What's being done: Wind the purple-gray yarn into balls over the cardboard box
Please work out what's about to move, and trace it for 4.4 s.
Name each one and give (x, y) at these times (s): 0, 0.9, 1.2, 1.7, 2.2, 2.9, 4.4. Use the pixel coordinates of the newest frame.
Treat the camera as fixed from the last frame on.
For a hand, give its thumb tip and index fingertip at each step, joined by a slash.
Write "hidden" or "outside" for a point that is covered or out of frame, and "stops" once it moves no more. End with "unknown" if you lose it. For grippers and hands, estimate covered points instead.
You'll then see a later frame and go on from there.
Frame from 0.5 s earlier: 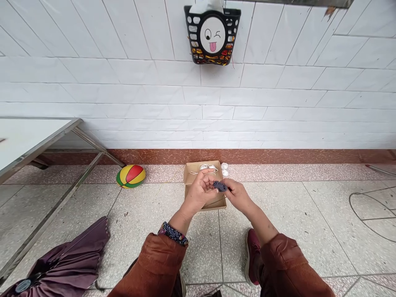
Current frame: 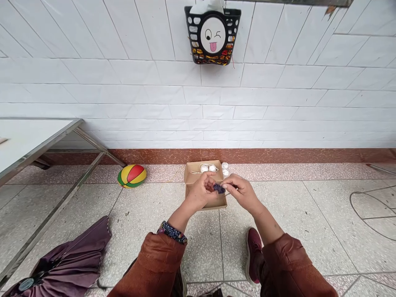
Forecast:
small purple-gray yarn ball: (219, 188) (223, 189) (212, 178) (218, 182) (224, 192) (220, 183) (220, 184)
left hand: (219, 193)/(216, 176) (222, 193)/(219, 176) (214, 182)/(208, 170) (218, 186)/(214, 173) (223, 195)/(220, 178) (221, 186)/(216, 173) (222, 190)/(220, 180)
right hand: (223, 185)/(222, 188) (225, 180)/(223, 183) (214, 191)/(212, 194) (221, 182)/(219, 186) (227, 178)/(226, 182) (222, 184)/(218, 186) (225, 181)/(223, 186)

